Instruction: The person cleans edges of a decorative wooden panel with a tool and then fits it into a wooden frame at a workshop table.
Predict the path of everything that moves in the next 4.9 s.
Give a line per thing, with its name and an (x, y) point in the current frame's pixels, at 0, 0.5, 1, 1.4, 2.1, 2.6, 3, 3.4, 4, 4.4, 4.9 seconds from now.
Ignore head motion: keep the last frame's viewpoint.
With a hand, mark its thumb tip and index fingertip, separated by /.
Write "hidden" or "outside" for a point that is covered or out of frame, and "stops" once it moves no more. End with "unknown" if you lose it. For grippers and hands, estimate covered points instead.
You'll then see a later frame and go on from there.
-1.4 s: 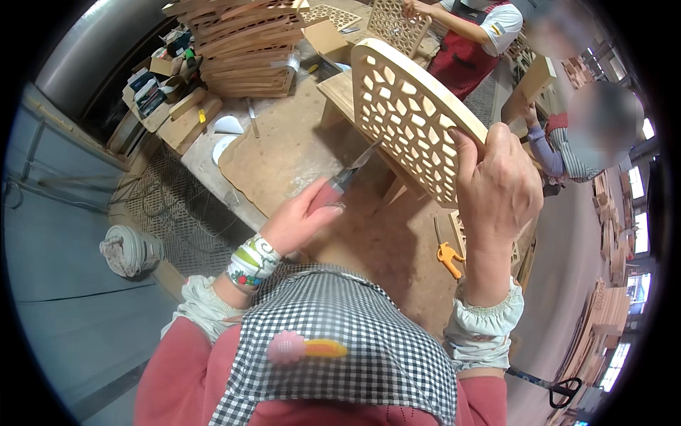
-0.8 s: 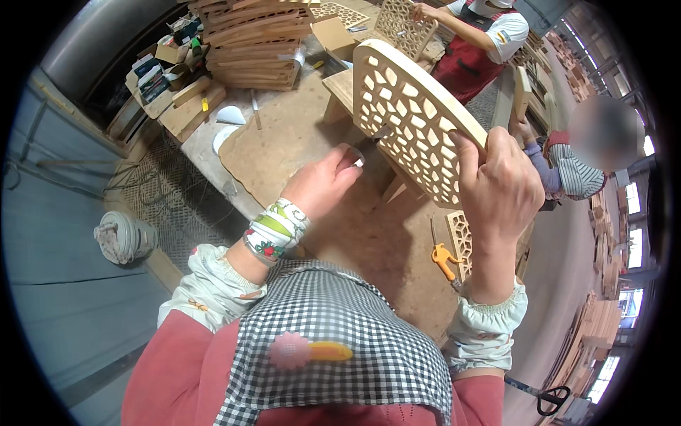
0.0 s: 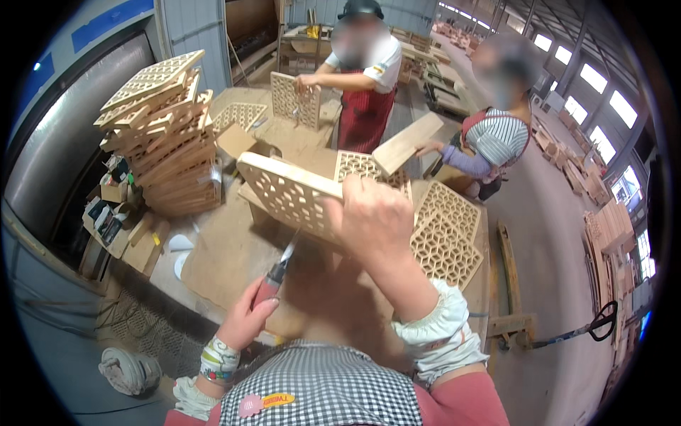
wooden lattice panel: (301, 198) (304, 199) (296, 204) (291, 206) (292, 206) (288, 207) (279, 215) (279, 214) (286, 208) (303, 209) (358, 272)
red-handled pneumatic file tool: (272, 279) (268, 285) (276, 275) (276, 256) (280, 251) (282, 279) (280, 277) (290, 286) (287, 288) (271, 297) (254, 317)
left hand: (275, 301)/(270, 278) (268, 300)/(266, 281) (280, 298)/(267, 272) (280, 267)/(269, 246) (278, 259)/(285, 256) (274, 290)/(288, 284) (271, 274)/(290, 278) (276, 277)/(306, 282) (269, 274)/(299, 279) (256, 291)/(282, 298) (249, 320)/(252, 325)
right hand: (327, 200)/(353, 197) (324, 192)/(349, 191) (327, 192)/(355, 195) (327, 191)/(357, 201) (327, 195)/(358, 202) (322, 201)/(354, 208) (315, 216)/(345, 221) (315, 219)/(347, 226) (313, 227)/(344, 232) (310, 227)/(340, 226) (383, 297)/(390, 296)

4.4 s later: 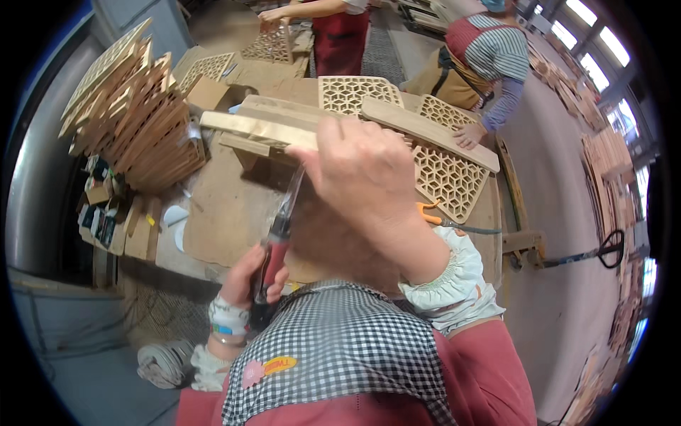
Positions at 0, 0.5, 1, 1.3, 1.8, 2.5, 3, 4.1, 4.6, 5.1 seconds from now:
wooden lattice panel: (287, 136) (367, 198) (403, 219) (402, 209) (400, 210) (387, 217) (411, 201) (397, 221) (384, 221) (342, 177)
red-handled pneumatic file tool: (276, 247) (265, 272) (254, 241) (253, 244) (252, 243) (259, 241) (262, 243) stops
left hand: (257, 244)/(288, 245) (261, 276)/(266, 280) (256, 249)/(257, 255) (259, 255)/(256, 256) (257, 252)/(253, 254) (265, 252)/(263, 256) (264, 250)/(268, 254) (268, 250)/(271, 256) stops
right hand: (300, 155)/(335, 148) (400, 222)/(409, 221) (413, 236)/(428, 231) (412, 226)/(429, 223) (411, 227)/(429, 226) (413, 249)/(421, 238) (460, 228)/(466, 217) (452, 228)/(465, 211) (432, 237)/(447, 223) (426, 189)/(437, 184)

